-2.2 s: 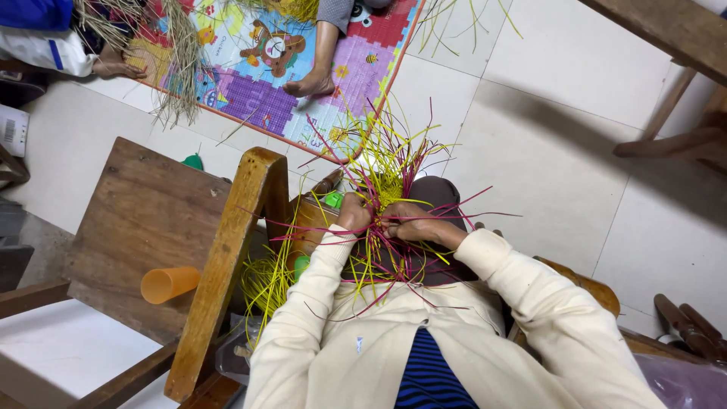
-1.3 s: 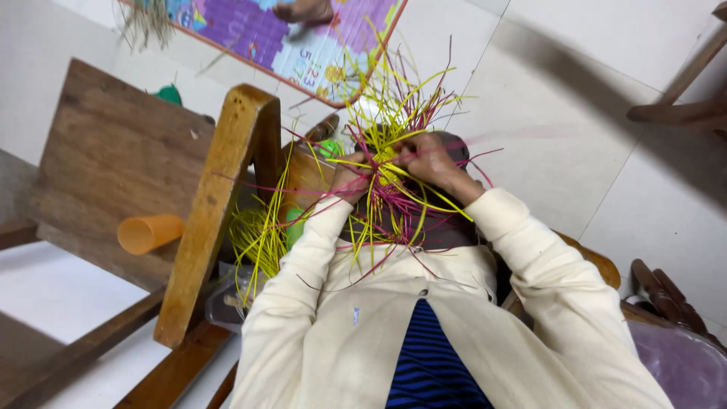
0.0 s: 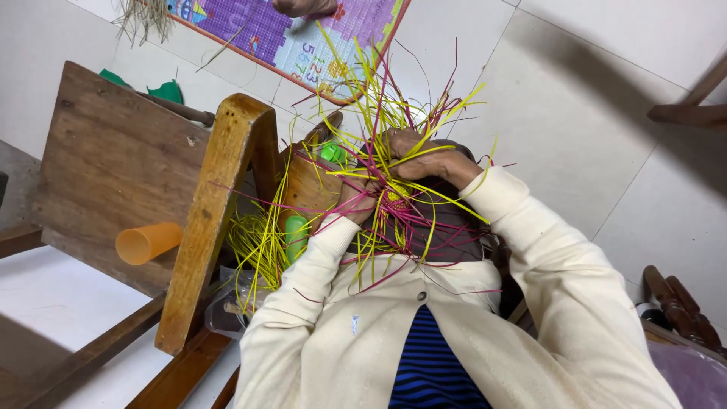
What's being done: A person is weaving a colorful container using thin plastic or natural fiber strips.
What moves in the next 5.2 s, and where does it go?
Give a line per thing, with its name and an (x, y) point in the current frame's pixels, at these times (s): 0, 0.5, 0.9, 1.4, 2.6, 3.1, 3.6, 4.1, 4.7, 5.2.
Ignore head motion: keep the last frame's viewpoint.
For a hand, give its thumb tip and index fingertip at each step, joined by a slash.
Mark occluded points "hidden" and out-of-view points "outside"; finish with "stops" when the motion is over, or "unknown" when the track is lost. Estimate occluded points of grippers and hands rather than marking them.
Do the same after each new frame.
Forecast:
left hand: (387, 177)/(392, 175) (385, 180)/(391, 179) (383, 181)/(389, 181) (379, 180)/(386, 179) (383, 173)/(380, 170) (379, 174)/(380, 171) (370, 171)/(378, 175) (380, 177)/(385, 174) (382, 179)/(385, 186) (377, 185)/(380, 191)
right hand: (391, 169)/(395, 167) (387, 168)/(387, 169) (381, 171)/(384, 170) (390, 165)/(386, 158) (392, 167)/(388, 152) (392, 161)/(395, 153) (407, 162)/(389, 145) (472, 94)/(462, 80) (391, 158)/(384, 162) (399, 165)/(406, 172)

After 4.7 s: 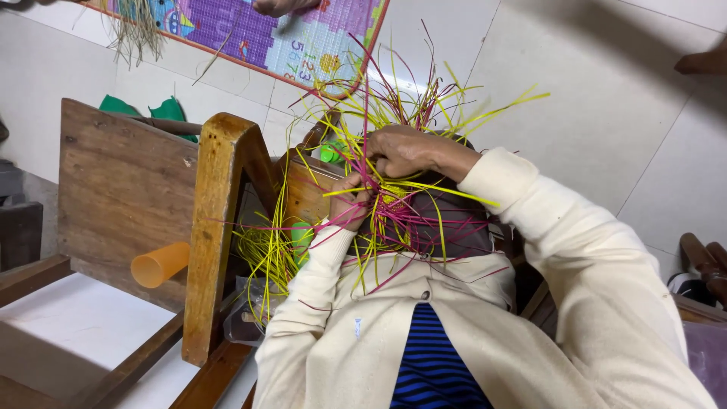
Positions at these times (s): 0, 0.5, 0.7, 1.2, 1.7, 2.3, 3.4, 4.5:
right hand: (374, 163)/(368, 167) (385, 168)/(393, 174) (384, 171)/(396, 172) (389, 166)/(386, 175) (401, 205)/(401, 198) (409, 176)/(399, 169) (408, 158)/(397, 150) (386, 164)/(378, 164)

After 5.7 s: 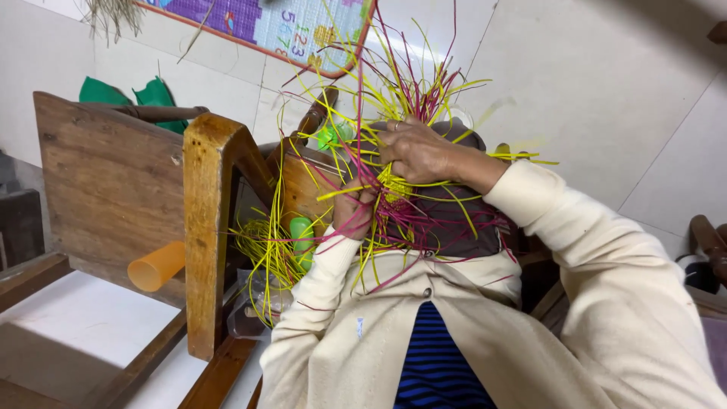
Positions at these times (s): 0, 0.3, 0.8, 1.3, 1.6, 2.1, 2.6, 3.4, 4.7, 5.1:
left hand: (373, 187)/(380, 193) (378, 186)/(383, 186) (378, 175)/(381, 180) (380, 172)/(383, 168) (382, 176)/(386, 185) (340, 191)/(335, 177) (382, 193)/(371, 189) (372, 198)/(378, 194) (374, 193)/(380, 193) (379, 192)/(375, 186)
right hand: (394, 164)/(388, 165) (414, 148)/(404, 126) (419, 162)/(398, 150) (394, 154)/(373, 156) (439, 180)/(432, 164) (422, 200)/(431, 147) (391, 204)/(397, 201) (359, 211)/(353, 209) (391, 191)/(386, 195) (347, 273)/(348, 272)

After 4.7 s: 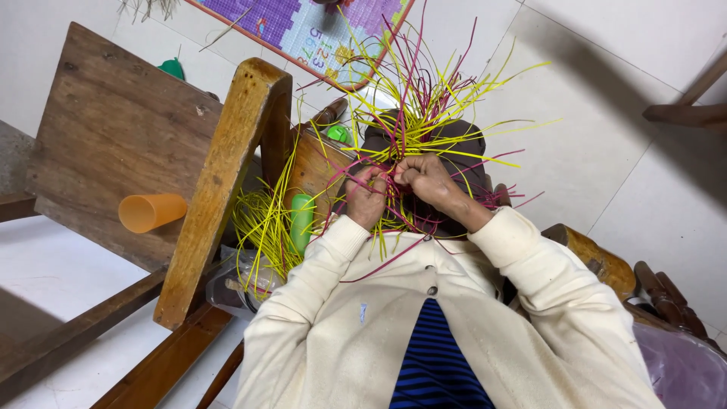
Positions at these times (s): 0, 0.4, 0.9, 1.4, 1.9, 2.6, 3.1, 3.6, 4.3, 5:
right hand: (400, 178)/(394, 181) (372, 211)/(371, 213) (390, 177)/(389, 167) (396, 186)/(388, 185) (347, 187)/(343, 188) (381, 158)/(381, 155) (389, 175)/(385, 174) (392, 220)/(383, 223) (403, 173)/(404, 178) (392, 176)/(385, 164)

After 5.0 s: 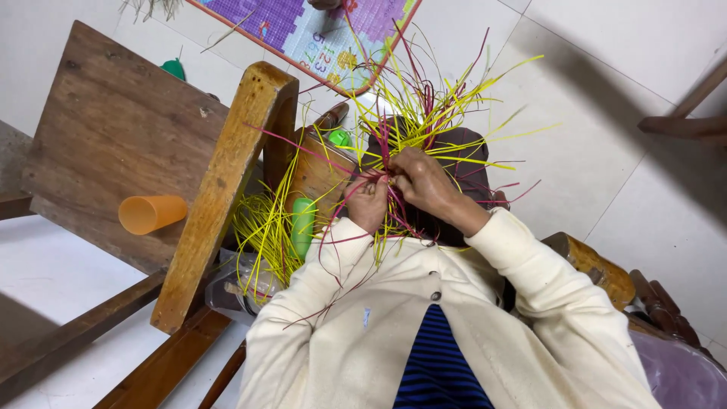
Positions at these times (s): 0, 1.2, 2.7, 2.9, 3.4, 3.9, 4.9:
left hand: (386, 177)/(387, 177) (388, 173)/(388, 170) (392, 177)/(393, 185) (393, 174)/(393, 184) (399, 190)/(397, 194) (401, 187)/(399, 189) (390, 170)/(386, 177)
right hand: (395, 179)/(388, 167) (393, 166)/(389, 164) (375, 164)/(368, 167) (379, 160)/(371, 156) (391, 166)/(388, 173) (368, 177)/(374, 176) (398, 233)/(395, 223)

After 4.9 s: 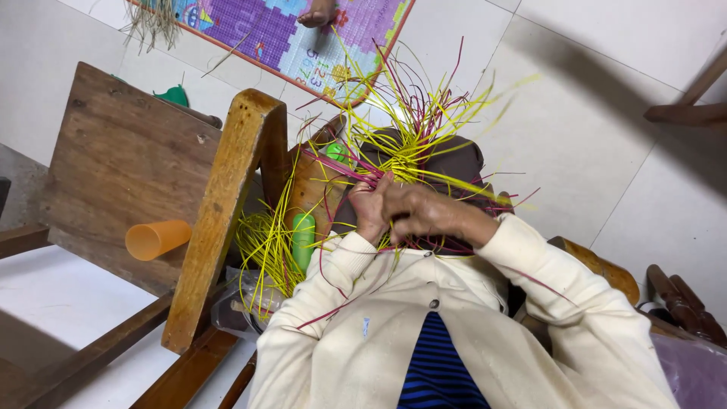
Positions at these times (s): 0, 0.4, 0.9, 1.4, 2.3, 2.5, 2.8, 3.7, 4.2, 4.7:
left hand: (384, 177)/(381, 184) (390, 178)/(389, 180) (391, 178)/(388, 191) (389, 178)/(389, 180) (382, 166)/(382, 169) (391, 169)/(381, 168) (382, 183)/(379, 181) (383, 181)/(384, 189) (382, 178)/(390, 180) (385, 173)/(390, 178)
right hand: (392, 240)/(389, 231) (404, 159)/(393, 159) (387, 105)/(378, 70) (399, 172)/(395, 171) (373, 208)/(373, 213) (359, 273)/(359, 278) (402, 180)/(400, 179) (371, 143)/(374, 150) (383, 164)/(386, 164) (408, 178)/(407, 183)

